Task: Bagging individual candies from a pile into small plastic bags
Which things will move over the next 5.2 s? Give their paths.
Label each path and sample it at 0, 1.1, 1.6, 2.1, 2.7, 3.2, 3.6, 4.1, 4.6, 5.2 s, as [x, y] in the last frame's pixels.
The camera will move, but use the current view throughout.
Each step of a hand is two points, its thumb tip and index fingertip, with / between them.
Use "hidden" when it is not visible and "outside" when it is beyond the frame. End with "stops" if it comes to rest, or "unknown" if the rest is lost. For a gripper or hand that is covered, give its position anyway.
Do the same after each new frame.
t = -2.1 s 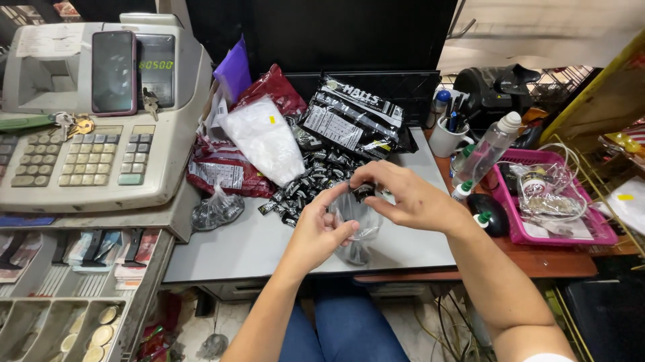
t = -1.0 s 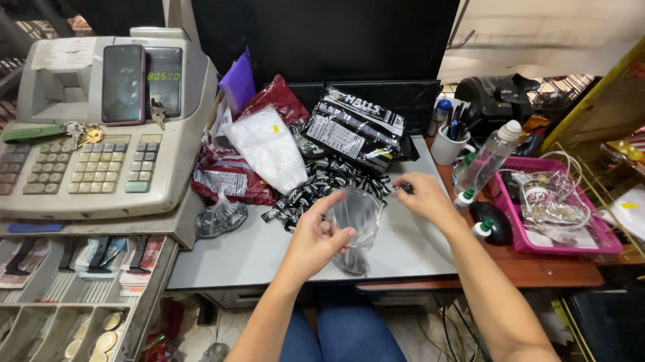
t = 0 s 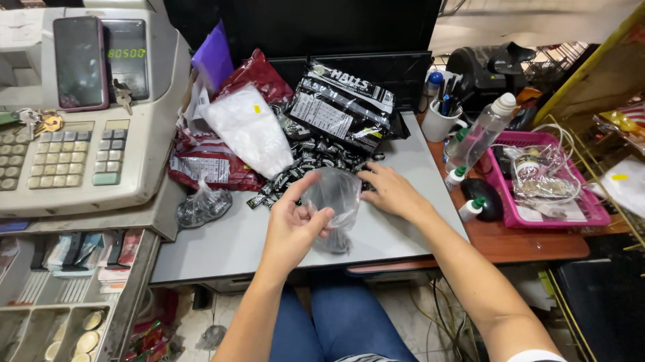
clear plastic bag of candies: [334, 209] [337, 210] [338, 210] [341, 218] [338, 209] [343, 208] [337, 209] [336, 211] [347, 210] [340, 210]
black wrapped candy: hidden [380, 180] [405, 177] hidden hidden hidden hidden hidden hidden hidden
black wrapped candy: hidden hidden hidden hidden [384, 176] [370, 169] hidden hidden hidden hidden
black wrapped candy: hidden hidden hidden hidden hidden hidden hidden [377, 181] [356, 170] hidden
left hand: [332, 209]/[315, 167] [335, 210]/[319, 170] [338, 211]/[322, 171] [340, 214]/[325, 180] [335, 213]/[320, 176] [343, 213]/[330, 177] [332, 215]/[319, 181] [334, 212]/[317, 172] [344, 219]/[332, 185] [332, 212]/[324, 179]
right hand: [362, 196]/[358, 175] [374, 192]/[372, 167] [404, 181]/[393, 178] [341, 198]/[324, 184] [375, 188]/[374, 172] [367, 176]/[361, 163] [355, 170]/[348, 151] [378, 181]/[378, 179] [357, 175]/[353, 176] [379, 170]/[378, 165]

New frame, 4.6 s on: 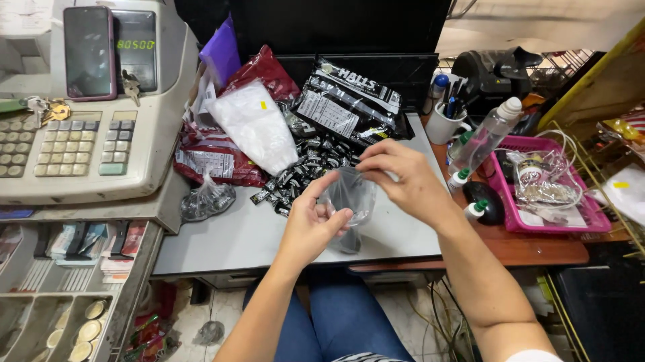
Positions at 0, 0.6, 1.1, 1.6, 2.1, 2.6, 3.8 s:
clear plastic bag of candies: [350, 207] [343, 207] [339, 219] [326, 245] [286, 274] [284, 266] [327, 319]
left hand: [347, 216]/[335, 182] [335, 209]/[328, 176] [326, 201]/[333, 186] [309, 234]/[370, 254] [296, 269]/[315, 292] [304, 279]/[319, 282] [324, 295]/[323, 298]
right hand: [362, 173]/[358, 173] [383, 169]/[381, 164] [343, 224]/[339, 204] [333, 238]/[346, 248] [356, 280]/[347, 280] [327, 297]/[330, 296] [338, 286]/[333, 290]

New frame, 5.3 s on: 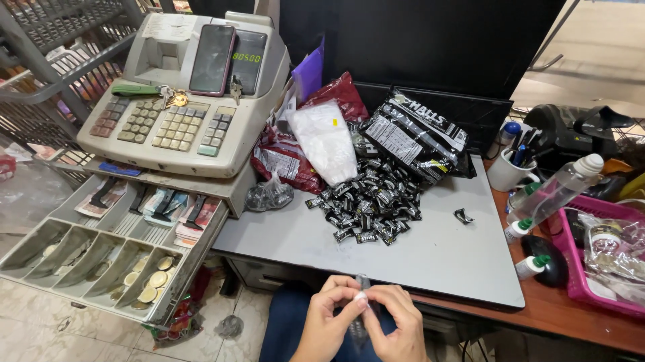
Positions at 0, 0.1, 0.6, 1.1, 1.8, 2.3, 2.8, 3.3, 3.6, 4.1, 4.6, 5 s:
clear plastic bag of candies: [359, 317] [361, 321] [368, 322] [279, 189] [265, 217] stops
empty clear plastic bag: hidden hidden hidden hidden hidden hidden hidden [348, 170] [373, 168] [396, 192] [398, 180] [385, 164]
white pack of plastic bags: [324, 141] [324, 141] [324, 141] [324, 141] [324, 141] [324, 134] [324, 137] [323, 137] [327, 137] [340, 134] stops
left hand: [364, 301]/[365, 300] [365, 301]/[369, 300] [381, 309]/[362, 315] [285, 197]/[270, 177] [338, 176]/[344, 170] [341, 179]/[341, 172] [338, 175]/[333, 166] [329, 173]/[329, 165] [339, 183]/[330, 180] [398, 177]/[396, 157] [368, 167]/[358, 151] [352, 153]/[339, 142]
right hand: [364, 306]/[363, 299] [366, 301]/[364, 299] [385, 280]/[380, 283] [371, 193]/[368, 191] [359, 177]/[359, 173] [358, 172]/[359, 170] [355, 180]/[355, 180] [362, 171]/[359, 170] [416, 144]/[422, 143] [394, 155]/[400, 154] [423, 143]/[428, 145] [424, 154]/[433, 141]

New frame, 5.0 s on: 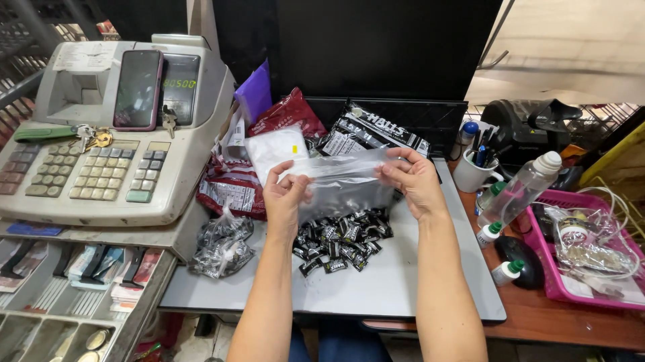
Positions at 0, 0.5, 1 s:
left hand: [305, 175]/[291, 164] [357, 204]/[333, 201] [322, 178]/[320, 190]
right hand: [381, 168]/[388, 152] [329, 195]/[344, 177] [360, 183]/[366, 176]

